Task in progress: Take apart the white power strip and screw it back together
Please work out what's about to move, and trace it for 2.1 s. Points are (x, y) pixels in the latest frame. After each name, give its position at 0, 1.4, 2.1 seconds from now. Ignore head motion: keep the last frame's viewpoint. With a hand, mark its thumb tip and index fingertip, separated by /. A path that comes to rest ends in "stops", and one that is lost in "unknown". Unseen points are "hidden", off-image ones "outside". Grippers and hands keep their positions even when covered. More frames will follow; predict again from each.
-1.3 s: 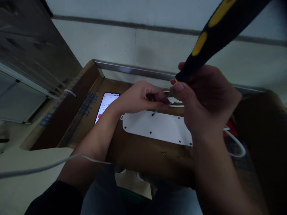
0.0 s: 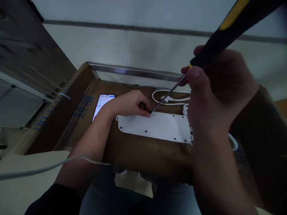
black and yellow screwdriver: (210, 50) (228, 54) (174, 75)
left hand: (150, 117)/(149, 115) (160, 74)/(152, 93) (170, 81)/(143, 101)
right hand: (189, 71)/(199, 55) (212, 67)/(215, 63) (162, 99)/(166, 89)

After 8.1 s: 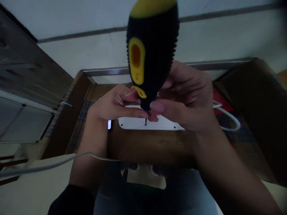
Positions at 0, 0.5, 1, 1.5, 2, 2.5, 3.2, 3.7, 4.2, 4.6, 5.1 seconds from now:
black and yellow screwdriver: (149, 72) (143, 69) (152, 66) (170, 53) (153, 64) (108, 53) (104, 60) (89, 65) (94, 69) (98, 62) (88, 61)
right hand: (152, 108)/(140, 85) (144, 111)/(140, 74) (142, 108)/(139, 72) (150, 76)/(164, 52) (137, 93)/(143, 69) (109, 80)/(113, 68) (93, 74)/(112, 60) (96, 86)/(66, 32) (100, 87)/(69, 40) (84, 77)/(81, 38) (82, 80)/(58, 32)

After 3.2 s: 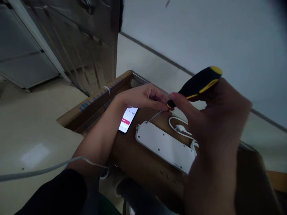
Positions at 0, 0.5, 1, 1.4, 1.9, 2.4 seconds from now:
black and yellow screwdriver: (186, 93) (186, 95) (181, 97) (189, 96) (186, 92) (186, 93)
left hand: (172, 114)/(172, 112) (179, 112)/(179, 115) (174, 117)/(173, 112) (179, 117)/(179, 110) (179, 114)/(173, 104) (180, 114)/(178, 107)
right hand: (170, 95)/(187, 94) (174, 108)/(197, 72) (172, 110)/(190, 74) (173, 99)/(195, 77) (173, 101)/(198, 72) (179, 99)/(195, 66)

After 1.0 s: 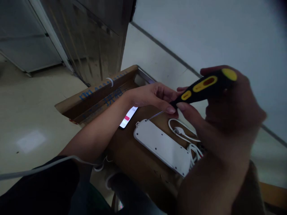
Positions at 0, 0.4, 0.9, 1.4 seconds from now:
black and yellow screwdriver: (188, 96) (197, 95) (195, 91) (195, 92)
left hand: (178, 116)/(177, 112) (183, 117)/(183, 111) (184, 113)/(178, 103) (185, 114)/(183, 106)
right hand: (177, 108)/(202, 72) (181, 97)/(207, 76) (180, 99)/(213, 69) (187, 98)/(211, 62)

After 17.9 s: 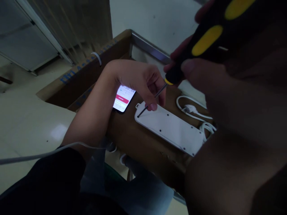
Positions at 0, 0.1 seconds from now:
right hand: (192, 63)/(199, 19) (204, 67)/(206, 24)

